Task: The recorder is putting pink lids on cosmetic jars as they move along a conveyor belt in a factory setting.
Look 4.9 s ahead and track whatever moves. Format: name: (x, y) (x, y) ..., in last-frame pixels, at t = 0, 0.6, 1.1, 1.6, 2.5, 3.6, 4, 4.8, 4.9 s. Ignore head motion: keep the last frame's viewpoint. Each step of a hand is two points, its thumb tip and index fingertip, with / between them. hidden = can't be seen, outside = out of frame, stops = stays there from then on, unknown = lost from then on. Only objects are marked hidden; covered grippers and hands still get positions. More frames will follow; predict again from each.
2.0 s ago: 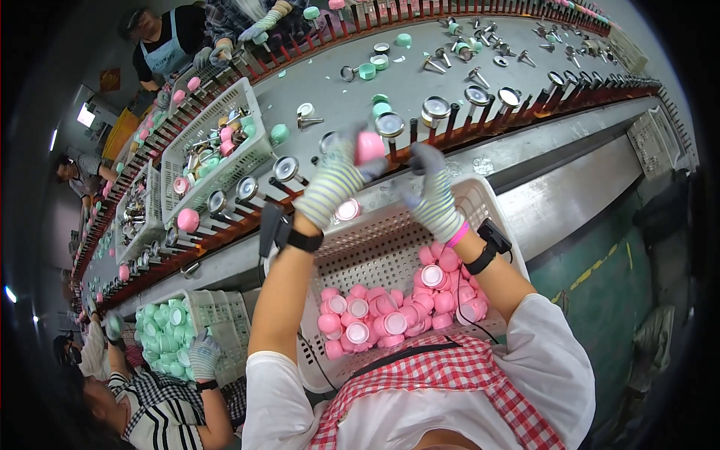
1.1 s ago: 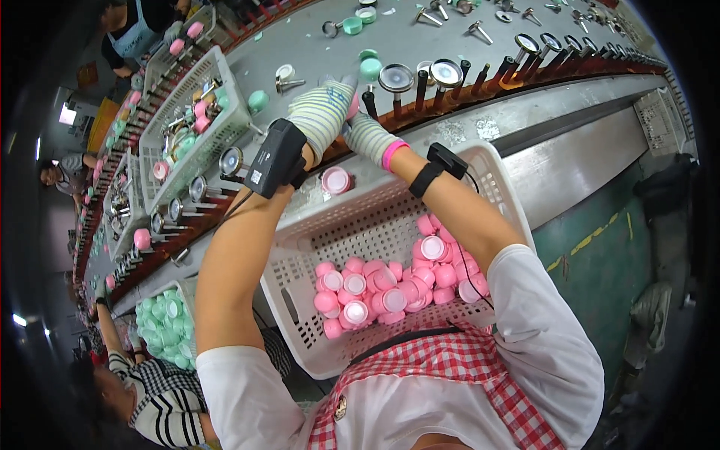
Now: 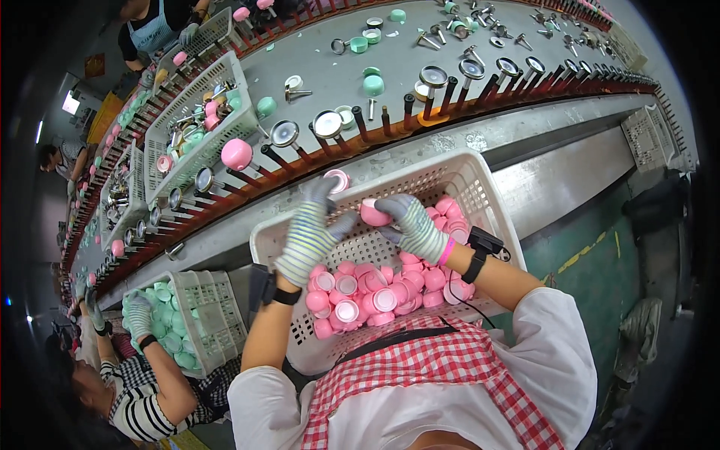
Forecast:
pink lid: (375, 211) (349, 155) (351, 104) (459, 67) (319, 113) (99, 259) stops
pink lid: hidden hidden hidden hidden hidden (427, 148) (397, 111) (460, 61) (495, 77)
left hand: (350, 215)/(330, 177) (364, 167)/(342, 133) (362, 125)/(339, 95) (412, 101)/(417, 71) (315, 135)/(311, 103) (403, 171)/(404, 129) (381, 138)/(376, 107) (442, 93)/(448, 65) (429, 97)/(436, 71)
right hand: (383, 232)/(377, 207) (408, 167)/(413, 147) (446, 102)/(459, 96) (398, 104)/(396, 100) (375, 210)/(374, 208) (419, 150)/(405, 148) (472, 104)/(472, 101) (416, 97)/(417, 89) (404, 100)/(406, 94)

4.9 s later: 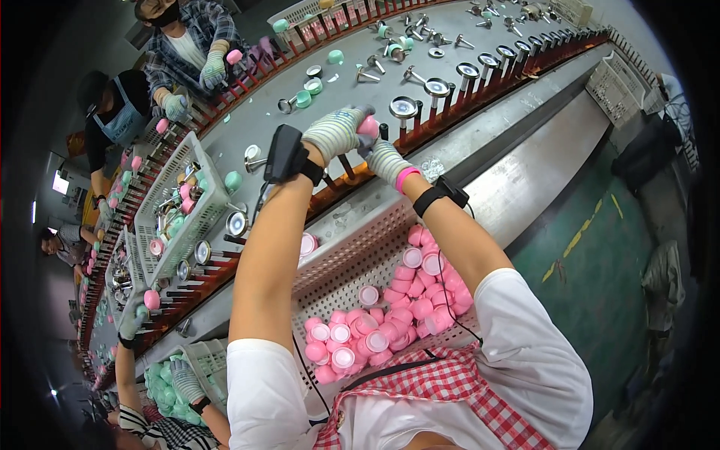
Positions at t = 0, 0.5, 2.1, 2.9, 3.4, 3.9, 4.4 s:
pink lid: (368, 127) (299, 171) (115, 361) stops
pink lid: hidden hidden (292, 270) (288, 159) (274, 180) (242, 219) (215, 240)
left hand: (348, 146)/(349, 116) (307, 187)/(308, 151) (325, 266)/(301, 223) (331, 150)/(319, 116) (294, 188)/(296, 153) (252, 220)/(254, 189) (228, 251)/(217, 222)
right hand: (339, 148)/(340, 140) (304, 187)/(306, 177) (324, 239)/(317, 233) (344, 140)/(336, 139) (303, 188)/(303, 175) (267, 225)/(267, 214) (377, 298)/(375, 290)

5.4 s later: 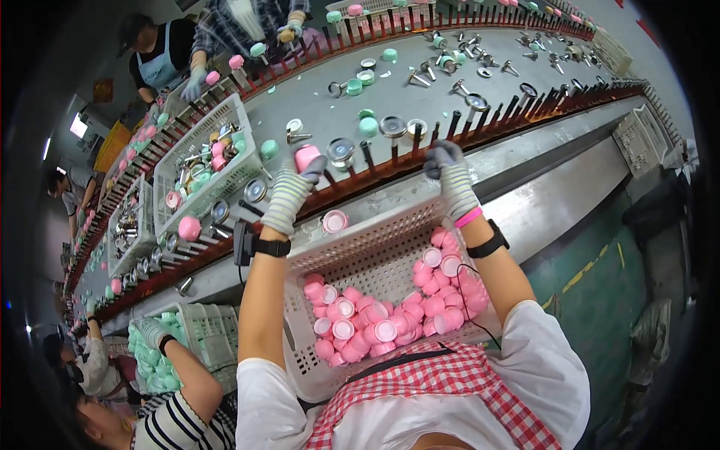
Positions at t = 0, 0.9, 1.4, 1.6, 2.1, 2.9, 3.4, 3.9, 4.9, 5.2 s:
pink lid: (308, 159) (459, 100) (388, 129) (362, 144) (305, 165) (128, 275) stops
pink lid: hidden hidden hidden hidden hidden (423, 252) (489, 241) (501, 212) hidden hidden
left hand: (327, 164)/(311, 148) (437, 135)/(439, 110) (366, 160)/(374, 126) (344, 168)/(356, 136) (300, 179)/(304, 147) (343, 282)/(329, 276) (362, 289)/(344, 276) (376, 289)/(363, 276) (360, 272)/(358, 258) (368, 285)/(362, 268)
right hand: (435, 149)/(434, 142) (406, 143)/(410, 139) (354, 154)/(356, 146) (339, 169)/(342, 159) (370, 260)/(369, 256) (425, 259)/(420, 254) (494, 206)/(480, 199) (492, 191)/(483, 186) (429, 246)/(425, 236) (412, 272)/(409, 249)

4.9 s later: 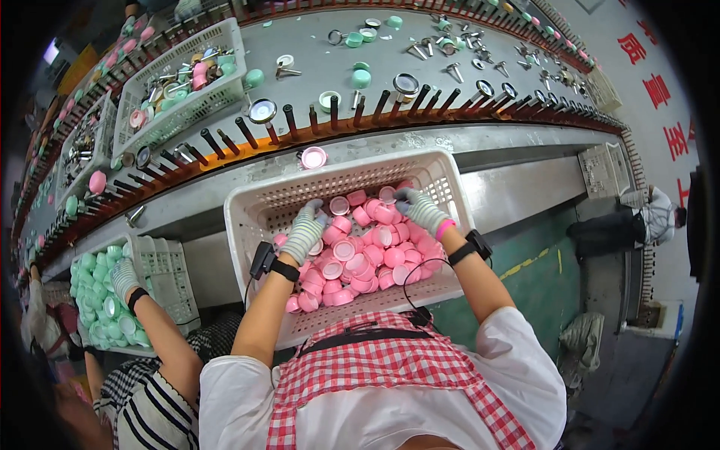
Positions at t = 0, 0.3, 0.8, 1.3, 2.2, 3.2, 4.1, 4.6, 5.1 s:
pink lid: hidden hidden (348, 87) (303, 89) (183, 129) (83, 188) stops
pink lid: hidden hidden hidden hidden hidden (444, 72) (398, 85) (341, 91) (263, 105)
left hand: (323, 217)/(321, 204) (331, 230)/(326, 213) (330, 116)/(309, 86) (276, 124)/(278, 92) (190, 124)/(166, 127) (379, 106)/(370, 74) (338, 110)/(348, 84) (289, 121)/(297, 91) (245, 123)/(233, 101)
right hand: (394, 202)/(391, 192) (371, 225)/(370, 203) (342, 131)/(342, 117) (265, 122)/(261, 119) (309, 231)/(307, 227) (404, 116)/(403, 111) (328, 116)/(328, 105) (316, 201)/(315, 193) (333, 222)/(334, 216)

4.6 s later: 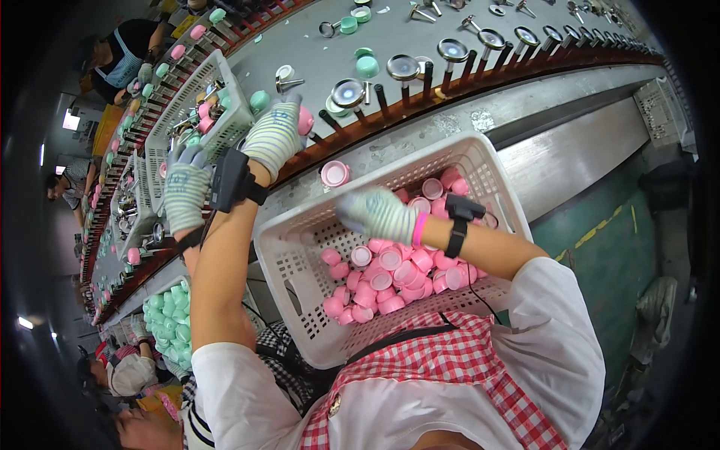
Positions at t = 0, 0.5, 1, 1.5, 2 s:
pink lid: (303, 120) (250, 147) (158, 227) stops
pink lid: hidden hidden (365, 215) (378, 78) (339, 95)
left hand: (298, 141)/(297, 106) (260, 151)/(244, 131) (327, 191)/(320, 142) (392, 104)/(381, 64) (336, 119)/(336, 81)
right hand: (350, 215)/(349, 206) (386, 221)/(387, 214) (365, 221)/(363, 219) (413, 104)/(405, 100) (330, 112)/(329, 105)

